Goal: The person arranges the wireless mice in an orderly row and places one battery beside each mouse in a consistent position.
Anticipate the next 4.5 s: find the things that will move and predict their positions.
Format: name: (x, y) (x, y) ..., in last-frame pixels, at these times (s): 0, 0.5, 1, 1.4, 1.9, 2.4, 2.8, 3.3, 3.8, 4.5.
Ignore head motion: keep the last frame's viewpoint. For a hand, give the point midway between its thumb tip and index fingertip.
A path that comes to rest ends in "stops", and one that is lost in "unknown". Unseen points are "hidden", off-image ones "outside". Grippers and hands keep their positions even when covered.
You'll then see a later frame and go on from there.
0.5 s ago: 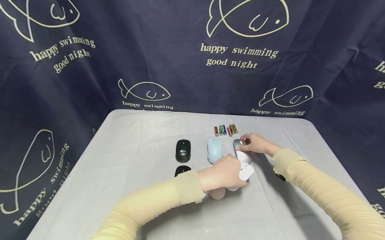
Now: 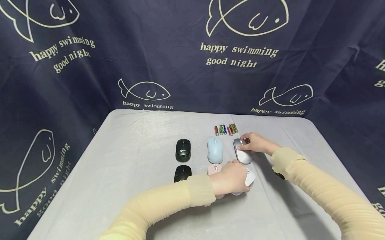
white wireless mouse: (247, 179) (249, 181) (249, 182) (245, 188) (243, 189) (244, 189) (249, 190) (256, 189) stops
left hand: (248, 185) (248, 186) (250, 187) (249, 190) (246, 189) (248, 191) (252, 192) (258, 191) (260, 188) (259, 187)

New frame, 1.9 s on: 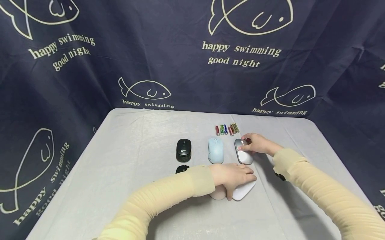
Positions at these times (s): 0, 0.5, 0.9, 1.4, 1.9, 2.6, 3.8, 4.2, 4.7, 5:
white wireless mouse: (244, 190) (245, 191) (250, 191) (257, 190) (259, 190) (258, 188) (253, 184) stops
left hand: (247, 191) (250, 192) (253, 193) (260, 192) (261, 190) (260, 189) (220, 134) (209, 136) (215, 129) (220, 128)
right hand: (244, 145) (244, 145) (244, 145) (244, 145) (244, 145) (244, 144) (256, 128) (252, 133) (245, 140) (243, 142)

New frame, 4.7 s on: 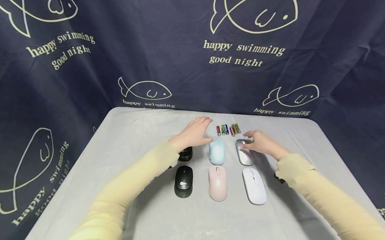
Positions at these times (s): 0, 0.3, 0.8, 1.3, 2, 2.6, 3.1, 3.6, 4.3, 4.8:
red battery: (218, 131) (218, 131) (218, 131) (219, 131) (218, 129) (216, 122) (207, 118) (194, 121) (177, 137) (171, 143)
left hand: (217, 129) (222, 129) (225, 129) (223, 132) (221, 130) (220, 124) (210, 121) (197, 123) (181, 140) (174, 146)

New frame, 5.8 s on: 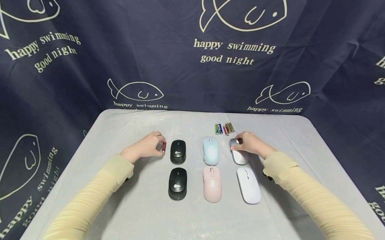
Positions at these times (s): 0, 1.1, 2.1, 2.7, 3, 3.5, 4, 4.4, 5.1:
left hand: (167, 149) (172, 138) (190, 121) (202, 115) (208, 116) (214, 120) (219, 127) (220, 131) (221, 130)

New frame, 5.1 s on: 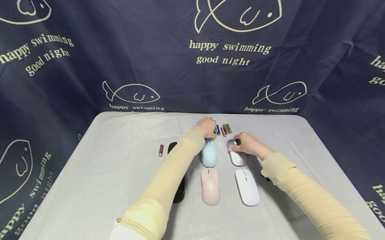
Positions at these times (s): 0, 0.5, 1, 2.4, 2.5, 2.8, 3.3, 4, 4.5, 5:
green battery: (215, 131) (215, 129) (212, 123) (198, 127) (197, 131) (195, 136) (193, 145) (193, 151) stops
left hand: (218, 131) (218, 129) (217, 122) (202, 130) (200, 133) (198, 139) (197, 147) (198, 152) stops

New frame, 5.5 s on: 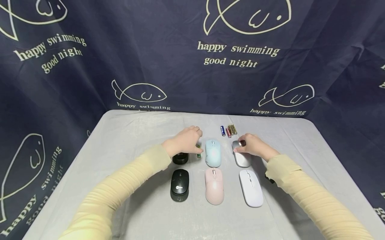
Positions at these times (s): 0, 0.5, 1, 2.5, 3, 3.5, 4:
left hand: (205, 145) (210, 135) (217, 126) (226, 126) (228, 128) stops

